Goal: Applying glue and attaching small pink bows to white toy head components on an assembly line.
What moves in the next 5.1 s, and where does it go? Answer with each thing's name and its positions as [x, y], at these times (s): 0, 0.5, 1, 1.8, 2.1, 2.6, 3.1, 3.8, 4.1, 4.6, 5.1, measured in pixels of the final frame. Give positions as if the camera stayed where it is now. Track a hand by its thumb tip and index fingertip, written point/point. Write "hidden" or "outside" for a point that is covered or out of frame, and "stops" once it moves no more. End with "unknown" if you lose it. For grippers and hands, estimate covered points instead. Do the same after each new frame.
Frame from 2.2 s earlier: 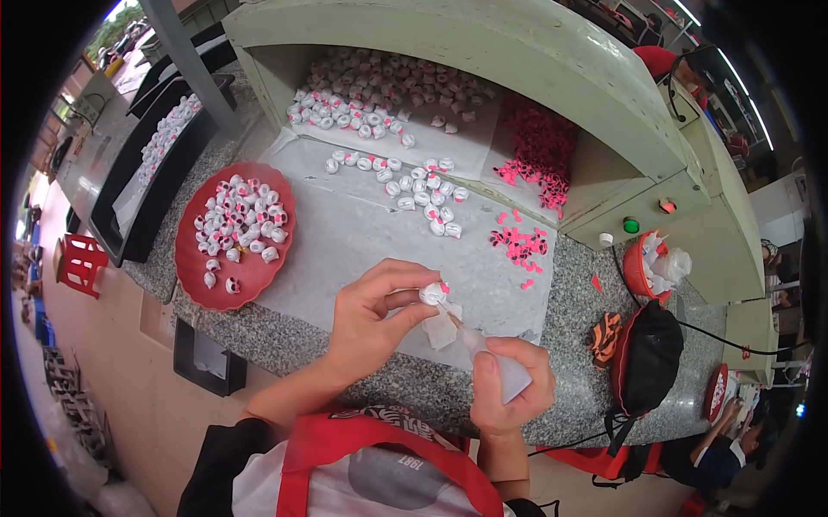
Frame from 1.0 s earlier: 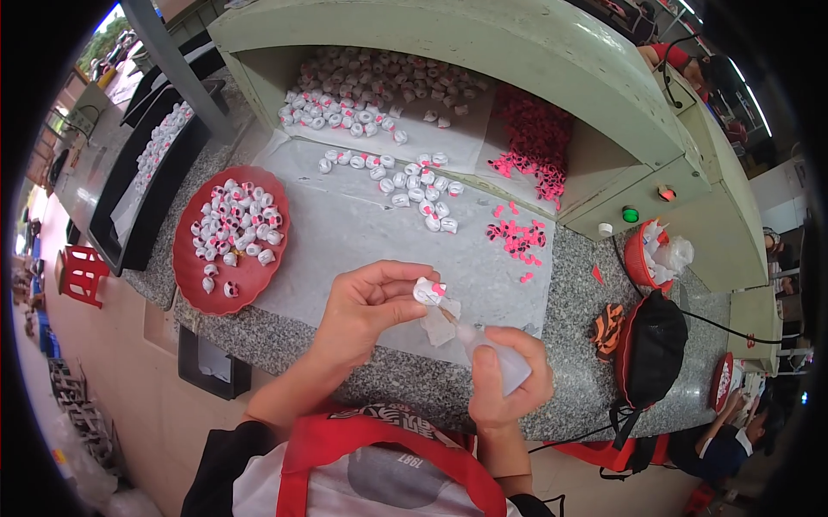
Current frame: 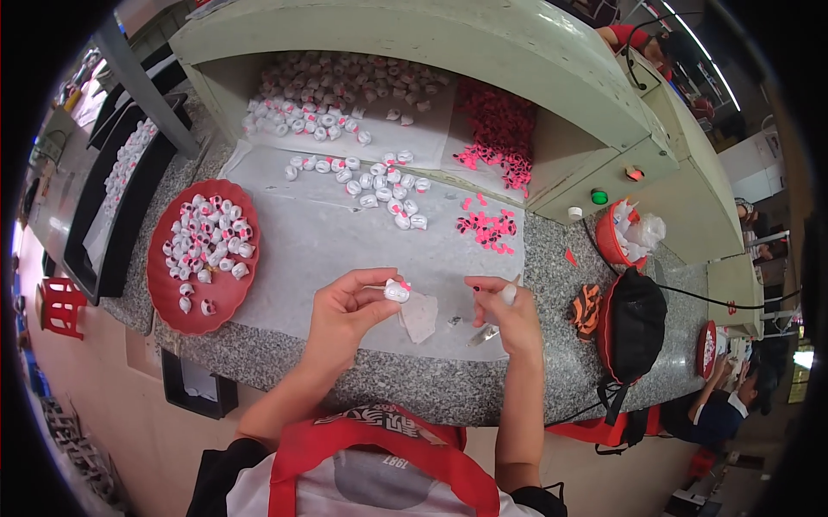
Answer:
translucent glue bottle: [508, 295] [464, 308] [468, 316] [464, 302] [475, 316] [425, 308] [428, 314] [488, 365] stops
white toy head: [397, 291] [406, 294] [420, 301] [412, 293] [423, 302] [373, 306] hidden hidden hidden hidden hidden
white toy head: [291, 172] [291, 172] [291, 172] [291, 172] [291, 172] [291, 172] [325, 207] [409, 293] stops
small pink and black piece: [470, 283] [408, 303] [424, 309] [422, 298] [421, 294] hidden hidden hidden hidden hidden hidden
left hand: [396, 308]/[395, 274] [397, 307]/[402, 278] [410, 311]/[418, 285] [403, 297]/[409, 281] [408, 303]/[410, 282] [368, 318]/[368, 297] [287, 173]/[277, 167] [407, 308]/[408, 279] stops
right hand: [479, 295]/[474, 287] [416, 310]/[426, 301] [419, 315]/[433, 292] [416, 307]/[423, 292] [427, 313]/[435, 296] [381, 308]/[385, 301] [405, 318]/[421, 290] [466, 359]/[481, 340] [463, 352]/[476, 337] stops

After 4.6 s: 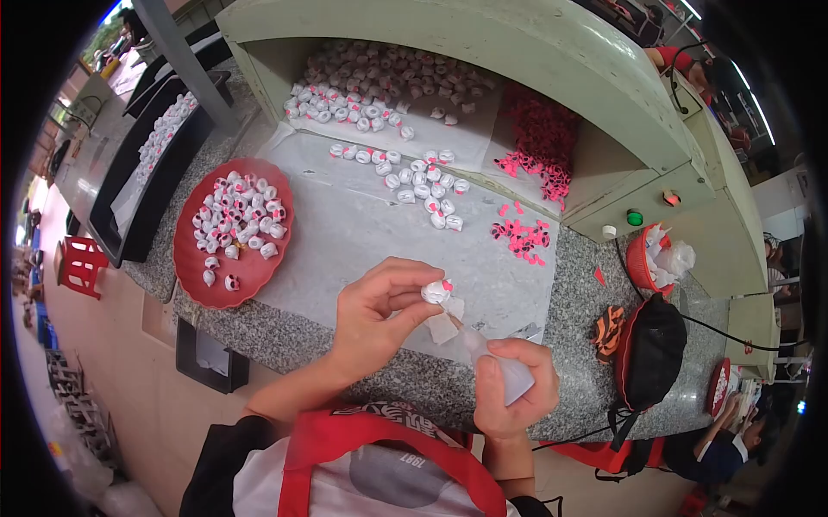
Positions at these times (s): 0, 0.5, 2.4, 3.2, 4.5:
translucent glue bottle: [505, 372] [507, 377] [546, 278] [504, 322] [466, 319]
white toy head: [436, 291] [441, 293] [434, 302] [449, 300] [415, 303]
small pink and black piece: hidden hidden [525, 272] [449, 307] hidden
left hand: [430, 306]/[436, 275] [433, 310]/[438, 275] [429, 317]/[434, 286] [441, 313]/[449, 286] [407, 315]/[411, 292]
right hand: [483, 359]/[496, 347] [484, 364]/[499, 349] [526, 274]/[543, 268] [462, 313]/[470, 306] [421, 308]/[424, 298]

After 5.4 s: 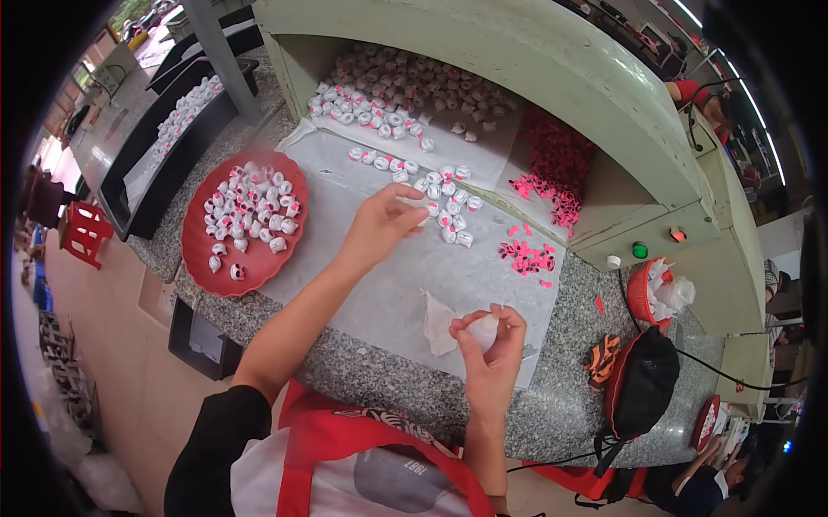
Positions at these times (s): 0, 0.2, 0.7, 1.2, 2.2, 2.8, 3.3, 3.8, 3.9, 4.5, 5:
translucent glue bottle: [483, 331] [509, 332] [502, 386] [495, 378] [466, 328] [486, 331] [487, 386] [483, 384] [482, 387] [484, 393] [491, 393]
white toy head: [422, 217] [429, 264] [440, 303] [438, 304] [410, 299] [416, 303] [428, 304] stops
white tissue scrap: [439, 324] [439, 324] [439, 324] [439, 324] [440, 311] [456, 298] stops
left hand: [418, 217]/[417, 202] [413, 259]/[428, 240] [433, 320]/[441, 285] [430, 319]/[441, 286] [408, 313]/[418, 281] [413, 319]/[420, 283] [423, 322]/[427, 285] [419, 322]/[427, 289] stops
right hand: [459, 330]/[487, 307] [488, 331]/[509, 309] [483, 374]/[499, 358] [478, 363]/[491, 348] [442, 322]/[452, 317] [471, 321]/[494, 304] [469, 374]/[486, 357] [462, 366]/[480, 354] [460, 368]/[477, 357] [465, 375]/[479, 363] [472, 374]/[490, 365]

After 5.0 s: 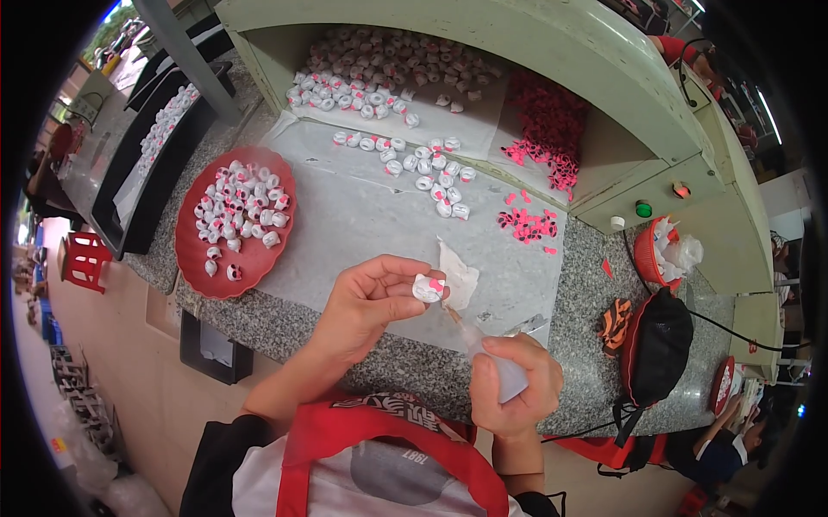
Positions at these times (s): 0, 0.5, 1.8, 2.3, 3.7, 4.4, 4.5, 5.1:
translucent glue bottle: [502, 371] [512, 363] [506, 328] [487, 314] [489, 302] [526, 358] [521, 369] [517, 365]
white toy head: [428, 288] [436, 290] [458, 301] [456, 289] hidden hidden hidden hidden
small pink and black piece: hidden hidden [463, 309] [454, 293] hidden hidden hidden hidden
left hand: [419, 306]/[426, 269] [424, 305]/[431, 269] [448, 313]/[462, 285] [441, 289]/[445, 265] [379, 176]/[387, 163] [438, 287]/[444, 258] [443, 291]/[445, 258] [441, 302]/[441, 262]
right hand: [481, 352]/[498, 341] [499, 349]/[510, 336] [464, 316]/[476, 299] [454, 299]/[465, 282] [474, 311]/[495, 284] [509, 350]/[531, 324] [501, 360]/[523, 337] [499, 352]/[512, 335]

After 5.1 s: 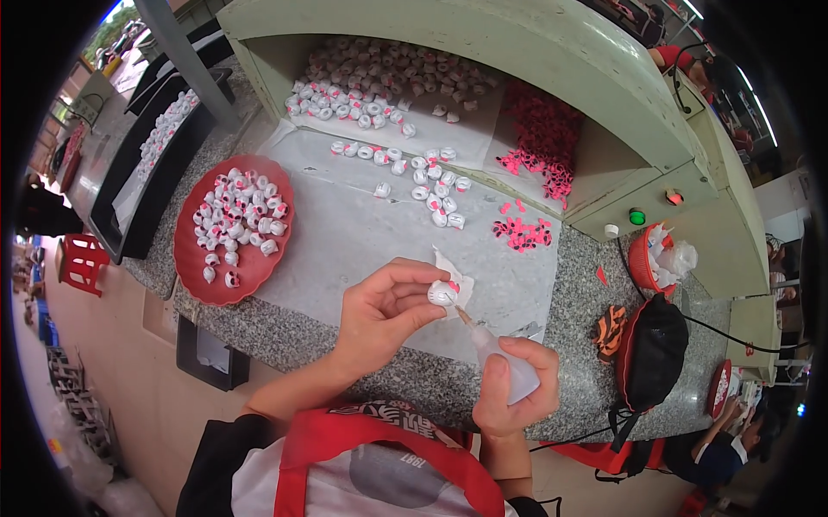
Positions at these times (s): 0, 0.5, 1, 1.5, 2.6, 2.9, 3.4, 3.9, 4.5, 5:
translucent glue bottle: [511, 371] [503, 376] [508, 379] [509, 382] [524, 283] [532, 321] [501, 326] [495, 324] [489, 318] [489, 313]
small pink and black piece: hidden hidden hidden hidden hidden [484, 301] [447, 310] [454, 303] hidden hidden
left hand: [436, 310]/[436, 271] [428, 307]/[434, 276] [431, 313]/[433, 271] [428, 315]/[431, 272] [434, 309]/[439, 278] [438, 309]/[442, 276] [439, 315]/[450, 286] [443, 305]/[455, 281] [438, 301]/[446, 277] [435, 289]/[445, 268]
right hand: [493, 359]/[506, 342] [481, 359]/[494, 346] [487, 364]/[501, 349] [488, 367]/[501, 352] [516, 282]/[527, 271] [492, 309]/[496, 296] [455, 313]/[469, 305] [453, 306]/[468, 295] [451, 303]/[459, 291] [454, 296]/[460, 287]

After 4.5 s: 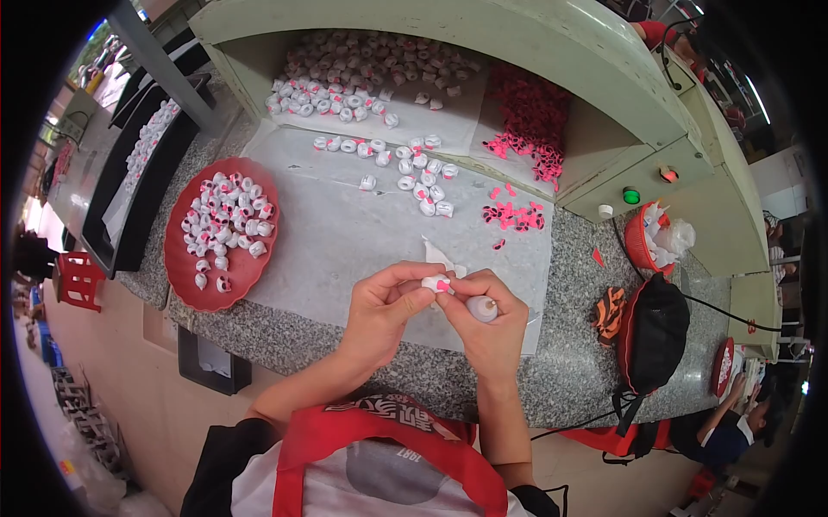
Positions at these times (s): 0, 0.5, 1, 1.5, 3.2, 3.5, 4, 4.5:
translucent glue bottle: [483, 308] [483, 302] [485, 298] [489, 313] [450, 287] [474, 308] [508, 288] [489, 362]
white toy head: [436, 284] [439, 276] [436, 269] [439, 302] hidden hidden hidden hidden
white toy head: [367, 182] [367, 182] [367, 182] [367, 182] [367, 182] [367, 178] [414, 255] [421, 277]
left hand: [429, 293]/[436, 268] [425, 281]/[435, 258] [420, 271]/[430, 255] [427, 312]/[432, 288] [318, 224]/[313, 204] [374, 192]/[368, 176] [401, 265]/[415, 234] [413, 293]/[415, 265]
right hand: [443, 295]/[450, 282] [446, 287]/[451, 277] [447, 286]/[454, 270] [446, 306]/[452, 295] [411, 275]/[421, 257] [443, 297]/[452, 277] [492, 300]/[510, 272] [468, 348]/[490, 329]

